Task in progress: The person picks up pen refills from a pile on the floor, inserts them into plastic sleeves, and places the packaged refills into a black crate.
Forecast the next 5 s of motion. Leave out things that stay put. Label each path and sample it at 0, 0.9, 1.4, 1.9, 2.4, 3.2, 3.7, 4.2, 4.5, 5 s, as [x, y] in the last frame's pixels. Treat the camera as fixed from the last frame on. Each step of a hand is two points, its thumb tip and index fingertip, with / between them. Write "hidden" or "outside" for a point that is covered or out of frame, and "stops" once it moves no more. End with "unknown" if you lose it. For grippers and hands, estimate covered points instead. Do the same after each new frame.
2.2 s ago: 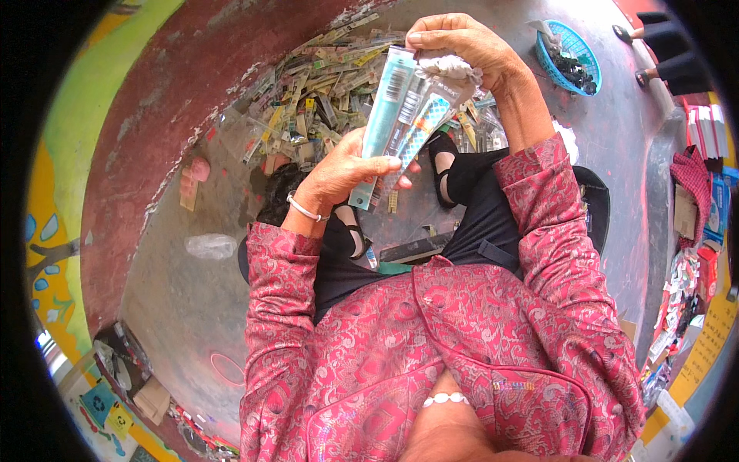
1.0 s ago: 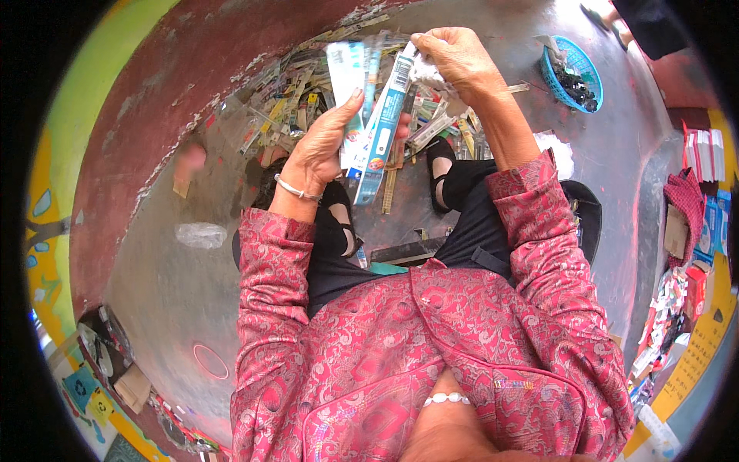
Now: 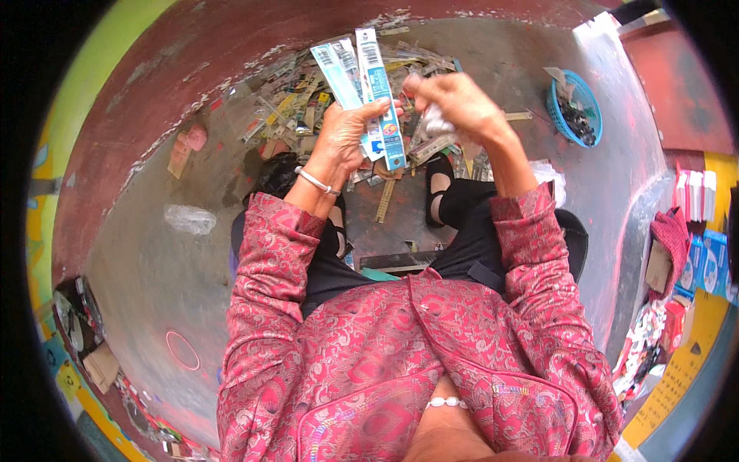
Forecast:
bunch of blue pen refill sleeves: [365, 99] [371, 95] [341, 92] [322, 82] [397, 105] [370, 96] [339, 79] [396, 98] [404, 113] [407, 115]
crumpled white cloth: [435, 119] [432, 149] [453, 118] [443, 113] [433, 109] [474, 84] [462, 109] [450, 99] [462, 108] [465, 105]
left hand: [389, 102]/[388, 94] [385, 89]/[408, 89] [364, 82]/[369, 83] [323, 61]/[336, 59] [416, 119]/[420, 112] [401, 100]/[400, 85] [357, 68]/[365, 62] [414, 102]/[419, 107] [427, 117]/[441, 111] [425, 122]/[432, 111]
right hand: [407, 84]/[423, 113] [399, 120]/[402, 130] [426, 89]/[440, 102] [416, 110]/[419, 101] [408, 75]/[410, 84] [494, 47]/[493, 44] [457, 62]/[444, 71] [440, 57]/[436, 73] [444, 73]/[437, 74] [446, 66]/[446, 76]

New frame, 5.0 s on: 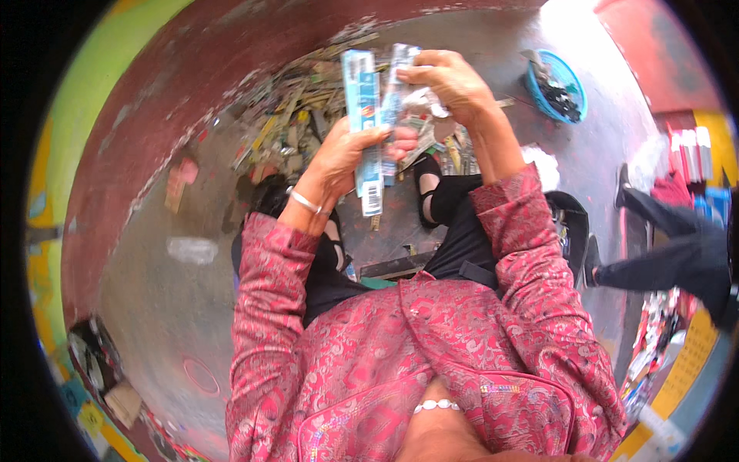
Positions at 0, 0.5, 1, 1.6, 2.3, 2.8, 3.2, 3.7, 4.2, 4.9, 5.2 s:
bunch of blue pen refill sleeves: [369, 125] [378, 132] [364, 129] [367, 133] [372, 128] [346, 115] [374, 133] [373, 131] [340, 116] [333, 114] [334, 125]
crumpled white cloth: [425, 103] [421, 100] [417, 97] [400, 107] [436, 64] [436, 87] [424, 110] [425, 73] [433, 92] [410, 154] [413, 149]
left hand: [386, 129]/[395, 116] [394, 153]/[395, 140] [371, 129]/[390, 117] [385, 121]/[403, 117] [389, 130]/[398, 117] [355, 121]/[372, 108] [360, 129]/[406, 134] [389, 126]/[402, 124] [344, 97]/[358, 97] [323, 85]/[354, 76] [324, 85]/[339, 77]
right hand: [398, 68]/[401, 79] [417, 43]/[423, 43] [386, 71]/[384, 74] [380, 78]/[393, 83] [439, 30]/[438, 25] [414, 46]/[404, 55] [379, 84]/[362, 78] [417, 35]/[418, 32] [418, 39]/[412, 66] [364, 134]/[365, 141] [362, 124]/[373, 132]

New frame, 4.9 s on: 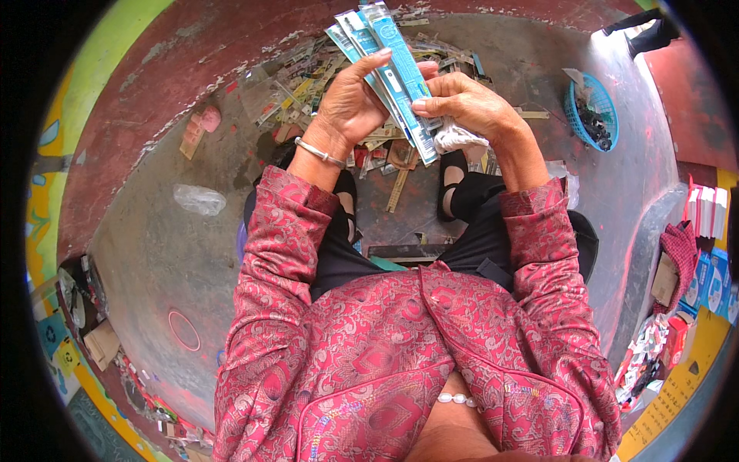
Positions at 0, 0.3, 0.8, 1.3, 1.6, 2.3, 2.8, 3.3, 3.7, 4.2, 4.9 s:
bunch of blue pen refill sleeves: [387, 81] [384, 93] [358, 81] [370, 82] [377, 80] [384, 90] [387, 95] [377, 85] [386, 81] [390, 85] [414, 113]
crumpled white cloth: [455, 139] [457, 135] [413, 124] [447, 129] [452, 123] [466, 130] [452, 134] [439, 139] [455, 132] [445, 140] [495, 87]
left hand: [386, 49]/[415, 49] [383, 50]/[399, 46] [330, 44]/[350, 43] [360, 40]/[384, 40] [387, 60]/[392, 38] [384, 50]/[406, 38] [381, 57]/[403, 56] [377, 44]/[399, 41] [397, 66]/[408, 38] [406, 76]/[414, 65] [429, 109]/[441, 92]
right hand: [414, 108]/[412, 116] [413, 98]/[420, 109] [403, 85]/[411, 79] [417, 100]/[418, 101] [429, 91]/[423, 89] [430, 98]/[433, 107] [394, 72]/[404, 64] [410, 112]/[418, 115] [422, 103]/[424, 105] [421, 99]/[424, 111] [484, 31]/[467, 59]

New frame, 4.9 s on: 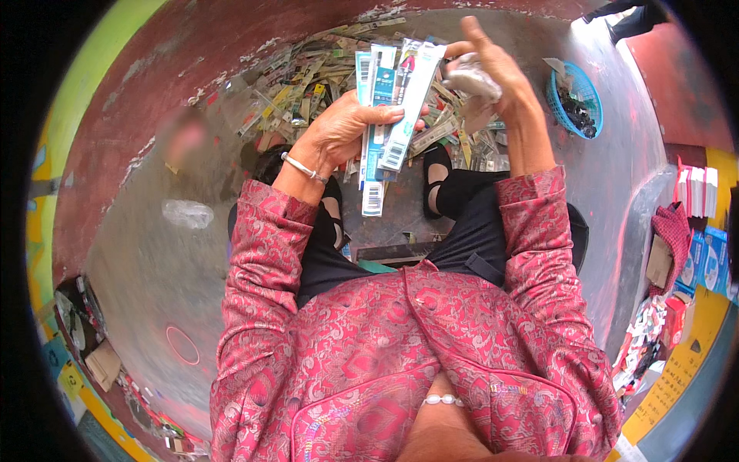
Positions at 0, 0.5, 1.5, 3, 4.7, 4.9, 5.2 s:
bunch of blue pen refill sleeves: [390, 115] [366, 111] [388, 109] [404, 131] [399, 142] [398, 123] [399, 142]
crumpled white cloth: [473, 83] [483, 104] [427, 125] [415, 112] hidden [491, 49] [407, 90]
left hand: [405, 111]/[418, 92] [373, 64]/[389, 73] [389, 79]/[405, 73] [432, 123]/[437, 117] [423, 134]/[428, 122] stops
right hand: [458, 27]/[444, 57] [448, 61]/[443, 62] [397, 87]/[394, 82] [395, 60]/[407, 53] [402, 55]/[398, 40] [502, 15]/[501, 17] [403, 39]/[408, 37]

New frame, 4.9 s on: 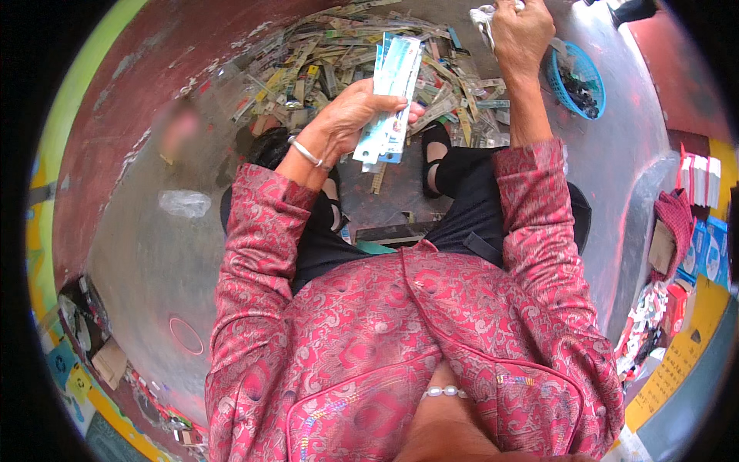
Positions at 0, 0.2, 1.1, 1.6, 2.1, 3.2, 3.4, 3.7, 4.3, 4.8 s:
bunch of blue pen refill sleeves: [389, 99] [391, 118] [359, 14] [362, 81] [381, 86] [400, 65] [412, 55] [407, 65] [400, 83] [417, 85]
crumpled white cloth: [484, 21] [397, 65] [412, 121] [483, 39] [489, 40] [458, 91] [443, 91] [449, 90] [414, 78] [472, 77]
left hand: [411, 104]/[420, 97] [414, 105]/[423, 97] [389, 44]/[401, 43] [353, 38]/[393, 67] [395, 82]/[400, 88] [410, 89]/[419, 96] [424, 97]/[424, 92] [419, 95]/[423, 92] [423, 104]/[425, 106] [420, 116]/[421, 113]
right hand: outside [389, 12]/[395, 11] [382, 85]/[387, 68] [407, 57]/[412, 50] [423, 46]/[400, 19] [408, 62]/[400, 62] [408, 55]/[405, 53] [406, 46]/[401, 55] [417, 23]/[417, 18] [434, 30]/[440, 12]

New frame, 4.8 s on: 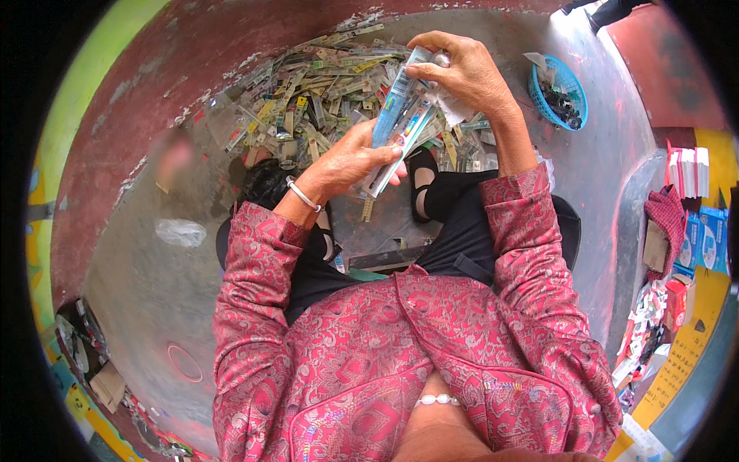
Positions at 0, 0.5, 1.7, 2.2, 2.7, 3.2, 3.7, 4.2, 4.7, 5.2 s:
bunch of blue pen refill sleeves: [400, 118] [400, 123] [396, 110] [390, 119] [376, 109] [378, 111] [367, 107] [374, 101] [379, 112] [369, 110]
crumpled white cloth: [451, 106] [449, 95] [458, 88] [423, 69] [433, 110] [445, 71] [472, 80] [416, 116] [443, 111] [392, 107]
left hand: [403, 147]/[404, 144] [404, 144]/[412, 142] [401, 134]/[401, 136] [398, 140]/[396, 142] [376, 120]/[408, 126] [390, 121]/[402, 121] [375, 125]/[395, 126] [393, 130]/[405, 129] [385, 134]/[408, 125] [397, 130]/[406, 117]
right hand: [414, 62]/[419, 43] [430, 56]/[429, 62] [446, 41]/[437, 46] [432, 27]/[434, 22] [385, 68]/[382, 78] [432, 28]/[435, 36] [468, 24]/[434, 40] [374, 85]/[376, 84] [388, 78]/[380, 72] [391, 52]/[394, 47]

